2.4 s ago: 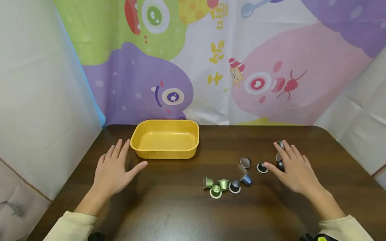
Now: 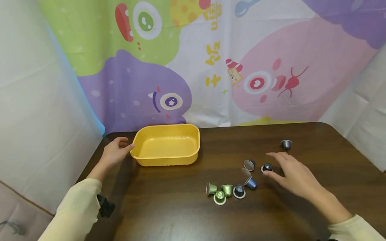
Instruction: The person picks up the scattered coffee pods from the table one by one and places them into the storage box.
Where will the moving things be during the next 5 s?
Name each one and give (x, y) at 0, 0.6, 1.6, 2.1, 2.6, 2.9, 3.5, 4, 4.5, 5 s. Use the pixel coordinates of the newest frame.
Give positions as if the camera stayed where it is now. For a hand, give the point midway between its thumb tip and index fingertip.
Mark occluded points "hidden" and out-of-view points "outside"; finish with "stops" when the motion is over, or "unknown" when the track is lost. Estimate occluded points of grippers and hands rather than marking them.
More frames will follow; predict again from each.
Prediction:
yellow plastic storage box: (166, 145) (166, 145) (166, 146) (173, 148) (182, 150) (186, 151) (193, 153) (199, 156) (203, 157) (203, 157)
left hand: (132, 140) (133, 141) (136, 145) (140, 147) (149, 149) (152, 150) (158, 152) (163, 154) (166, 155) (166, 155)
right hand: (259, 160) (255, 165) (248, 174) (247, 175) (244, 177) (243, 178) (242, 179) stops

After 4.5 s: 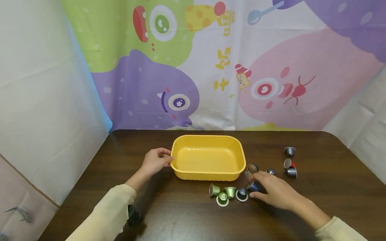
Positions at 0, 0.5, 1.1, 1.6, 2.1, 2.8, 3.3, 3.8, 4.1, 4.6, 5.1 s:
blue coffee pod: (253, 187) (253, 187) (253, 187) (254, 188) (255, 188) (255, 188) (255, 187) (256, 184) (254, 184) (252, 182) (248, 177)
right hand: (245, 184) (245, 184) (244, 184) (244, 185) (245, 185) (246, 186) (246, 185) (247, 183) (246, 184) (243, 182) (240, 176)

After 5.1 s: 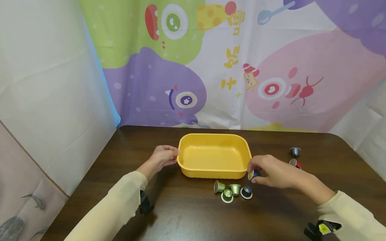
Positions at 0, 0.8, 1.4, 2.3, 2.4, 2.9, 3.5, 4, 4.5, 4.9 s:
blue coffee pod: (254, 175) (252, 169) (248, 161) (238, 150) (236, 149) (234, 143) (232, 143) (232, 147) (232, 151) (232, 154)
right hand: (245, 174) (244, 170) (240, 162) (231, 151) (230, 150) (227, 145) (229, 147) (231, 148) (230, 145) (228, 143)

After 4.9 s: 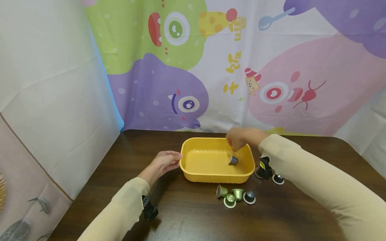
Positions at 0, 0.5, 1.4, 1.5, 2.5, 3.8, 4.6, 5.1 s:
right hand: (230, 147) (227, 150) (228, 159) (229, 160) (239, 182) (242, 197) stops

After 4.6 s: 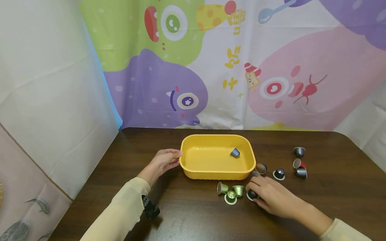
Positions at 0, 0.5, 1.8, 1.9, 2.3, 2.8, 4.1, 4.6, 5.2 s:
black coffee pod with silver rim: (252, 194) (252, 194) (251, 193) (251, 193) (251, 193) (250, 191) (245, 175) (244, 167) (241, 158)
right hand: (244, 192) (244, 192) (245, 192) (245, 191) (245, 191) (244, 190) (239, 174) (237, 166) (234, 158)

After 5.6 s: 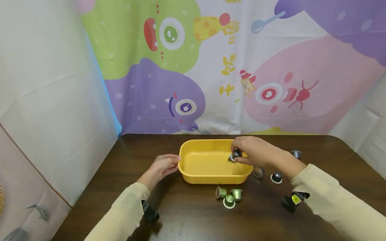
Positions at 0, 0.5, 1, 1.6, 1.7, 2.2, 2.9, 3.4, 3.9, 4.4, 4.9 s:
black coffee pod with silver rim: (236, 155) (234, 149) (228, 145) (224, 142) (223, 142) (222, 155) stops
right hand: (230, 156) (228, 150) (223, 148) (219, 147) (218, 147) (218, 149) (219, 160) (223, 170) (228, 180) (229, 189) (231, 195)

